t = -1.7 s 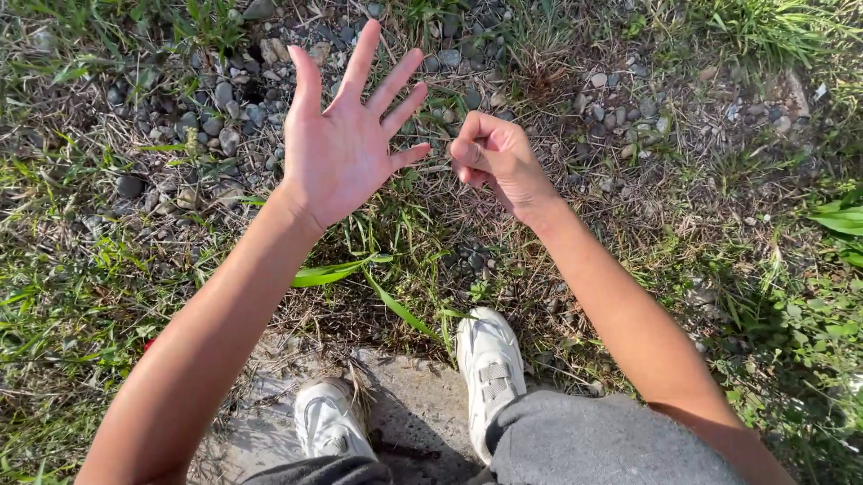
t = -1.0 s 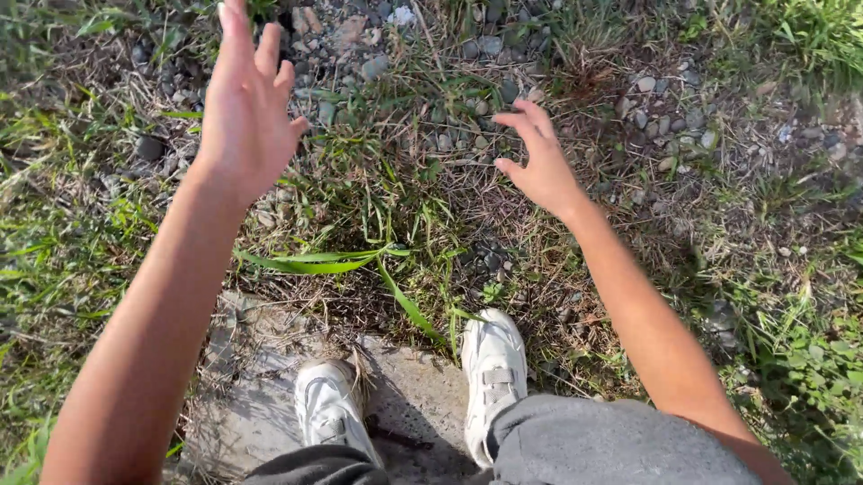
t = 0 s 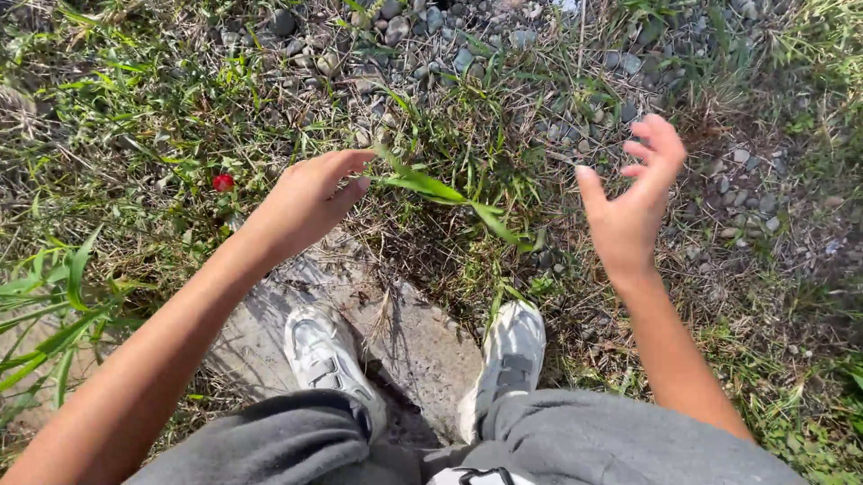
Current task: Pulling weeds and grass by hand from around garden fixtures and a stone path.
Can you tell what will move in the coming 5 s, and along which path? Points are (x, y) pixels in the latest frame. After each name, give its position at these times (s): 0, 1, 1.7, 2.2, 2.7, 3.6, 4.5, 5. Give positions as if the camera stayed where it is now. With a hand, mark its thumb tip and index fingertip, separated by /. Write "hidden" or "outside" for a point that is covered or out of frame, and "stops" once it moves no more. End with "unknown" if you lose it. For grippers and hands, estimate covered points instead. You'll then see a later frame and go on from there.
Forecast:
small broad-bladed grass sprig: (465, 202) (567, 229) (607, 248) (693, 109) stops
left hand: (364, 186)/(373, 160) (366, 166)/(376, 129) (415, 221)/(427, 179) (323, 198)/(318, 168) (105, 463)/(114, 426) (195, 317)/(190, 299) (83, 356)/(93, 350) (55, 334)/(69, 324)
right hand: (577, 174)/(631, 130) (479, 224)/(490, 219) (538, 181)/(542, 192) (448, 156)/(481, 176) (340, 238)/(330, 231) (277, 337)/(282, 339) (61, 358)/(75, 360) (49, 315)/(70, 315)

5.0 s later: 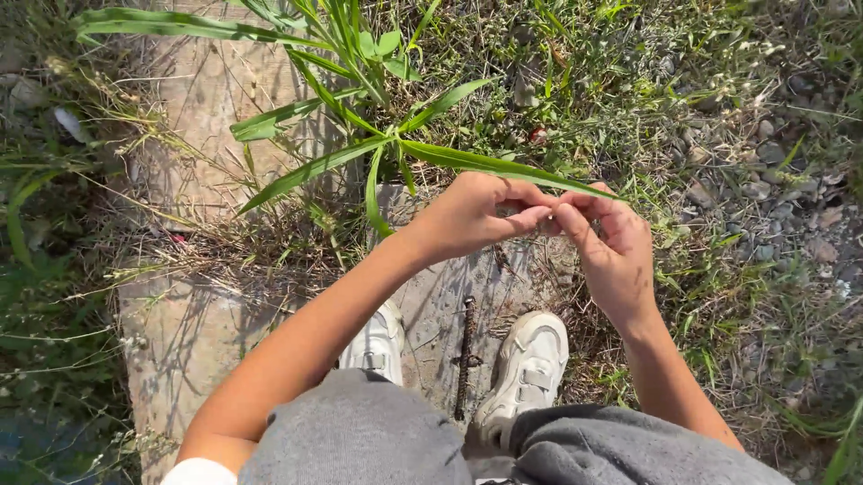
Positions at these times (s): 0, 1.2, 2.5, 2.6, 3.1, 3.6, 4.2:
tall long-leaved grass clump: (344, 84) (320, 66) (345, 83) (347, 83) (348, 77) (357, 76) (361, 105)
left hand: (545, 221)/(549, 218) (381, 124)/(392, 116) (385, 166)/(368, 174) (400, 174)/(378, 189) (395, 164)/(396, 196) (369, 163)/(368, 190) (393, 170)/(387, 188)
right hand: (559, 205)/(549, 210) (471, 233)/(481, 224) (468, 226)/(469, 211) (461, 223)/(460, 209) (439, 159)/(445, 164) (393, 152)/(383, 173) (388, 160)/(379, 169)

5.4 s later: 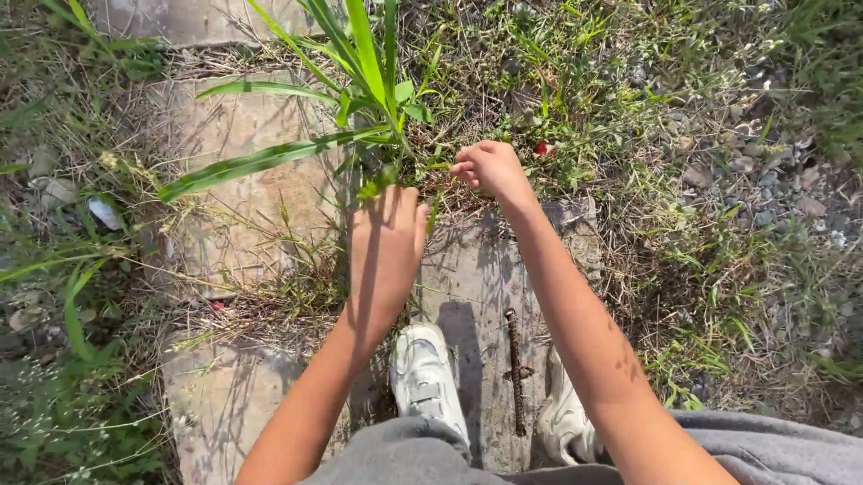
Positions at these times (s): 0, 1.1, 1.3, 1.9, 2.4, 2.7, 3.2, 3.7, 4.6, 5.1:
tall long-leaved grass clump: (367, 115) (311, 195) (313, 188) (370, 254) (401, 253) (404, 255) (394, 238) (403, 229) (399, 258) (389, 261)
left hand: (418, 211)/(413, 204) (381, 170)/(376, 164) (407, 150)/(405, 121) (398, 115)/(383, 87) (427, 213)/(391, 236) (434, 255)/(430, 278) (399, 237)/(415, 271) (405, 254)/(419, 281) (408, 263)/(409, 297) (392, 291)/(394, 322)
right hand: (458, 152)/(455, 160) (409, 156)/(414, 166) (410, 159)/(419, 168) (416, 172)/(408, 173) (411, 173)/(409, 169) (415, 160)/(409, 162) (416, 162)/(409, 163) (418, 170)/(416, 165) (424, 182)/(416, 181) (423, 196)/(416, 194)

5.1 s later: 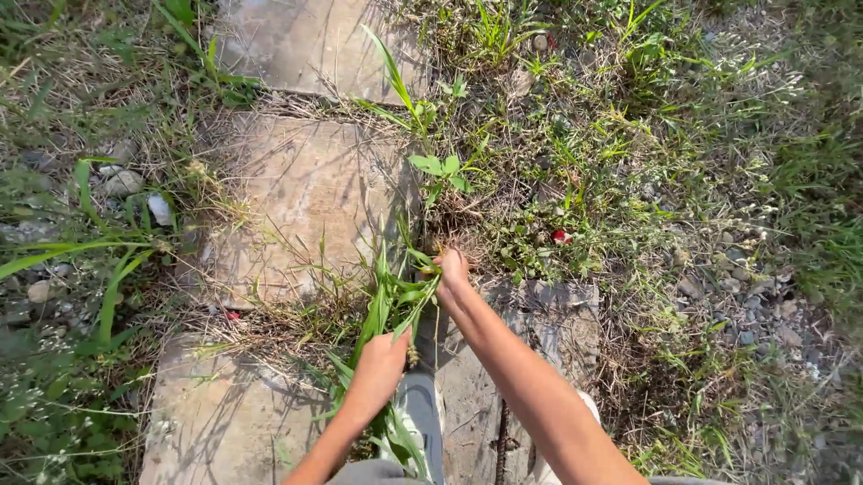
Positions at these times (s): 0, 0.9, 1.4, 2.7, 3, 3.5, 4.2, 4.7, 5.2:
tall long-leaved grass clump: (398, 310) (382, 113) (518, 92) (843, 183) stops
small-leaved weed tuft with dry stems: (526, 249) (526, 249) (526, 249) (526, 249) (526, 249) (535, 278) (547, 295) (547, 274) (531, 257)
left hand: (411, 335)/(408, 363) (390, 151)/(396, 188) (489, 132)/(504, 157) (502, 232)/(500, 185) (508, 246)/(509, 228) (534, 272)/(538, 263) (533, 300)/(542, 302) (528, 275)/(533, 281) (525, 260)/(531, 263)
right hand: (447, 257)/(441, 254) outside (642, 93)/(652, 25) (537, 289)/(534, 270) (569, 294)/(558, 285) (542, 289)/(551, 309) (563, 313)/(576, 322) (576, 283)/(574, 301) (528, 278)/(531, 252)

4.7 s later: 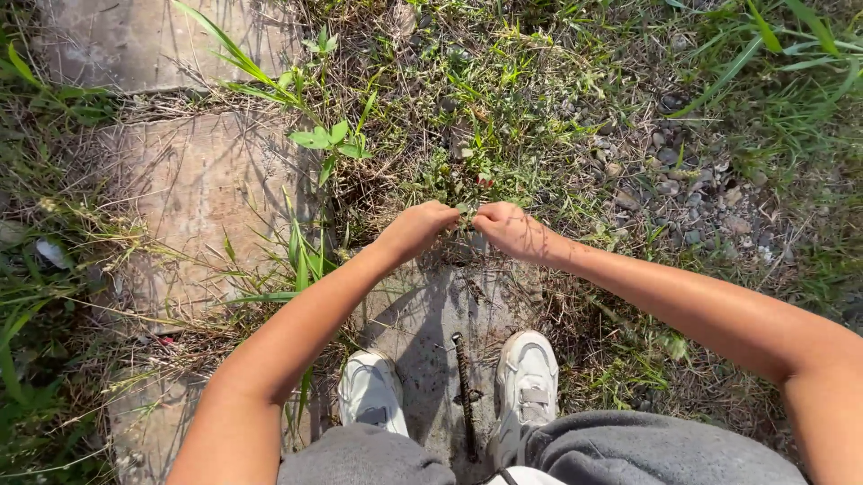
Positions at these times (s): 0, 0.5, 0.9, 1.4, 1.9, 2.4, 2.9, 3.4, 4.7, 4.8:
small-leaved weed tuft with dry stems: (465, 216) (450, 200) (452, 189) (462, 189) (506, 203) (609, 125) (769, 44) hidden hidden hidden
left hand: (446, 222)/(454, 226) (437, 207)/(443, 209) (433, 186)/(443, 193) (450, 173)/(452, 182) (458, 176)/(461, 156) (457, 199)/(454, 170) (466, 202)/(461, 182) (500, 173)/(468, 193) (645, 180)/(725, 110) (395, 104)/(515, 50)
right hand: (480, 222)/(483, 240) (447, 224)/(447, 197) (451, 215)/(455, 200) (455, 217)/(466, 207) (515, 211)/(525, 226) (613, 119)/(622, 123) (756, 166)/(785, 141) (767, 57)/(782, 112) outside (847, 70)/(606, 50)

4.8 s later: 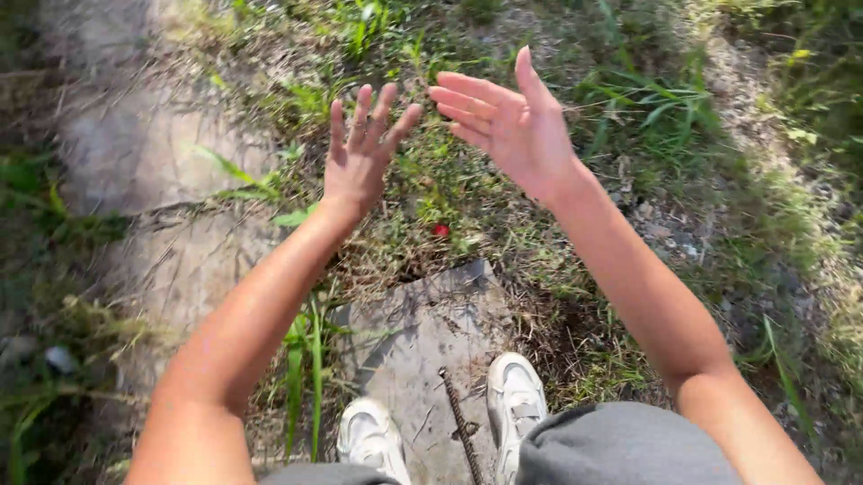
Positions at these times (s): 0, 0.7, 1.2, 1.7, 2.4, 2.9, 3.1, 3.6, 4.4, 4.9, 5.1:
broadleaf weed seedling: (297, 217) (297, 217) (297, 217) (297, 217) (318, 209) (327, 213) (341, 210) (380, 202) (393, 222) (403, 239) (405, 214)
left hand: (348, 157)/(416, 106) (260, 196)/(311, 185) (206, 170)/(237, 170) (252, 186)/(242, 188) (314, 190)/(317, 178) (314, 226)/(307, 209) (348, 228)/(321, 214) (366, 241)/(353, 242) (320, 183)/(317, 179) (348, 233)/(351, 218) (356, 225)/(356, 213)
right hand: (525, 59)/(439, 80) (287, 299)/(268, 228) (327, 321)/(325, 326) (330, 224)/(318, 228) (365, 247)/(355, 249) (347, 240)/(340, 244) (347, 227)/(336, 221) (354, 229)/(356, 226) (366, 232)/(375, 235) (378, 233)/(385, 242) (379, 200)/(385, 208)

